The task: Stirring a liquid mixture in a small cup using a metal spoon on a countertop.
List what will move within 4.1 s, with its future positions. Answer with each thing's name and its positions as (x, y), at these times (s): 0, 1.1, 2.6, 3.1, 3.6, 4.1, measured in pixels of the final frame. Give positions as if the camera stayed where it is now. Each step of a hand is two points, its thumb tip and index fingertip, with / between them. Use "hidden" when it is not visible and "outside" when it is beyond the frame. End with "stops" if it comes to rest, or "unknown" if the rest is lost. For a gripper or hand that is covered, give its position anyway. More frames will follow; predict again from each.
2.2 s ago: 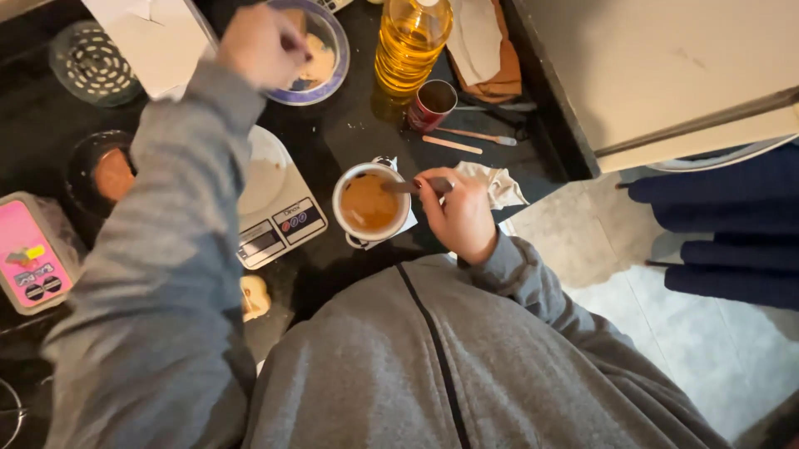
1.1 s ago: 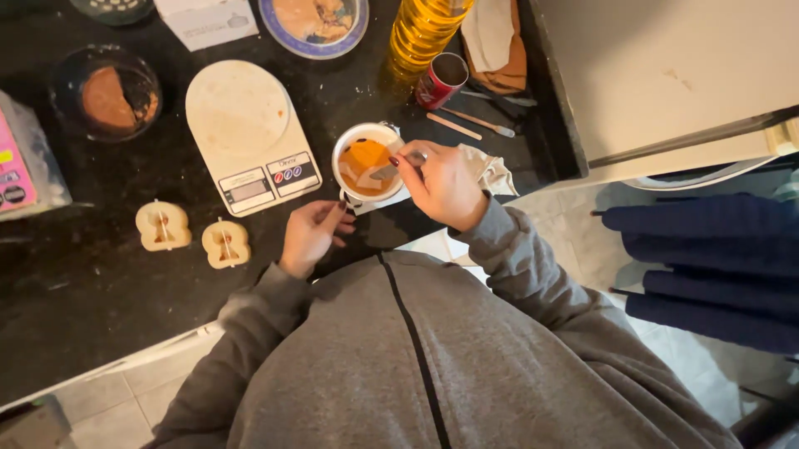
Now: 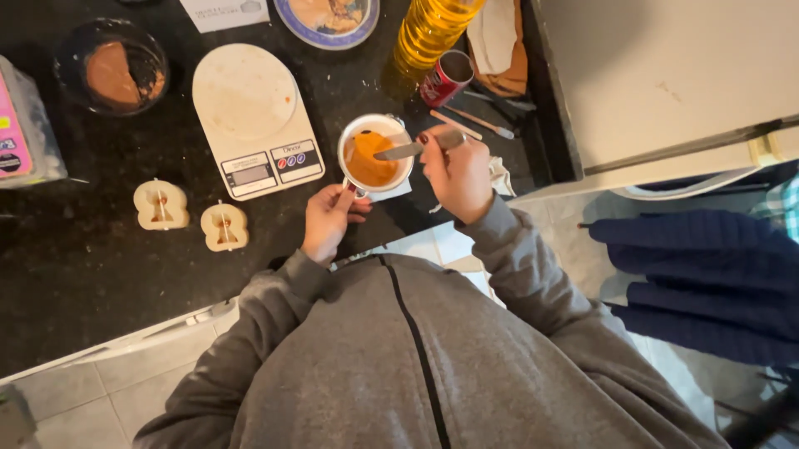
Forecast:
metal table knife: (418, 147) (402, 141) (395, 146) (394, 135) (380, 139) (384, 153)
left hand: (350, 189)/(359, 196) (348, 189)/(358, 197) (333, 175)/(335, 190) stops
right hand: (426, 141)/(423, 143) (404, 137)/(402, 137) (396, 152)/(395, 145) (396, 136)/(396, 132) (377, 145)/(375, 138) (381, 159)/(378, 150)

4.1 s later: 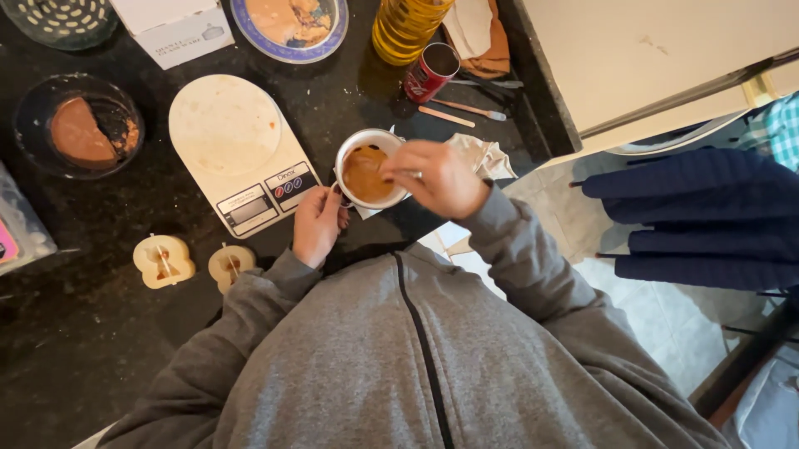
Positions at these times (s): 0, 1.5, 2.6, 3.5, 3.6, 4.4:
metal table knife: (396, 173) (394, 177) (439, 205) (442, 204) (427, 205) (424, 206)
right hand: (393, 181)/(389, 172) (394, 184)/(390, 174) (441, 207)/(436, 199) (445, 204)/(439, 198) (437, 209)/(431, 204) (437, 210)/(429, 206)

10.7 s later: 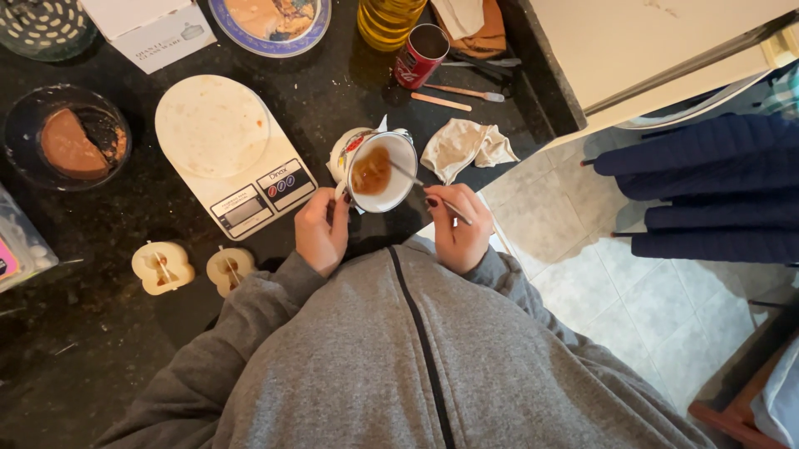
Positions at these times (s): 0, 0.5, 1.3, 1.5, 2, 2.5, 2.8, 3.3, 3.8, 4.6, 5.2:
metal table knife: (428, 191) (433, 188) (424, 210) (422, 211) (423, 210) (429, 206) (421, 207) (417, 215) (425, 193) (431, 187) (422, 200)
right hand: (435, 196)/(431, 189) (443, 195)/(437, 189) (423, 212)/(418, 201) (420, 214)/(415, 203) (420, 212)/(415, 202) (428, 207)/(423, 197) (420, 209)/(417, 200) (421, 206)/(417, 215) (440, 179)/(424, 189) (452, 172)/(431, 183) (426, 196)/(427, 205)

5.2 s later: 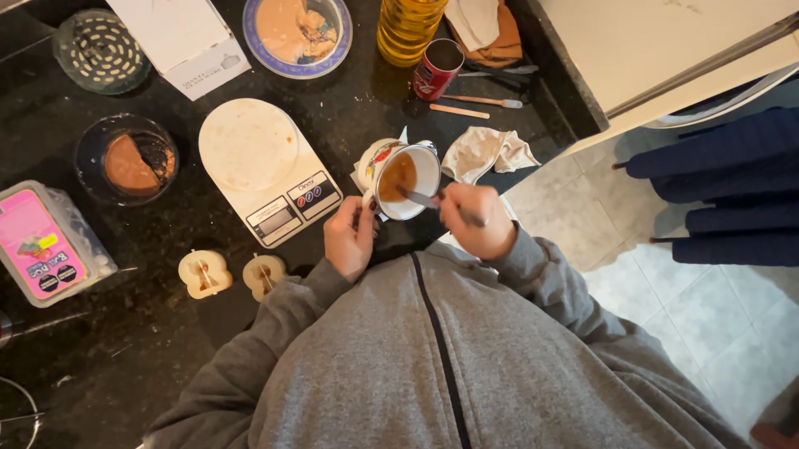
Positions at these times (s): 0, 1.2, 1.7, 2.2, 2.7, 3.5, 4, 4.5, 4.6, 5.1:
metal table knife: (439, 206) (436, 213) (447, 216) (441, 226) (458, 200) (446, 223) (444, 221) (444, 217) (458, 210) (454, 202)
right hand: (444, 202)/(445, 211) (437, 211)/(446, 217) (444, 217)/(451, 219) (438, 227)/(450, 229) (472, 200)/(462, 197) (446, 223)/(437, 214) (447, 223)/(438, 214) (452, 219)/(443, 212) (459, 210)/(452, 200) (455, 210)/(452, 198)

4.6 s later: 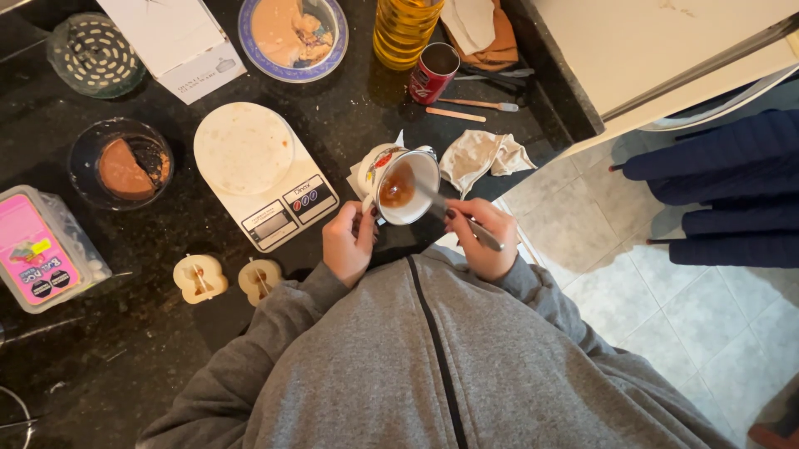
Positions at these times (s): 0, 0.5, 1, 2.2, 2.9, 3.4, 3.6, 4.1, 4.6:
metal table knife: (454, 213) (450, 205) (450, 204) (432, 212) (443, 197) (437, 207) (440, 201) (446, 195) (444, 194)
right hand: (454, 214)/(448, 204) (451, 213)/(448, 202) (450, 212)/(447, 195) (437, 216)/(426, 206) (446, 204)/(440, 192) (444, 214)/(435, 200) (446, 206)/(436, 194) (451, 200)/(444, 190) (449, 202)/(445, 191)

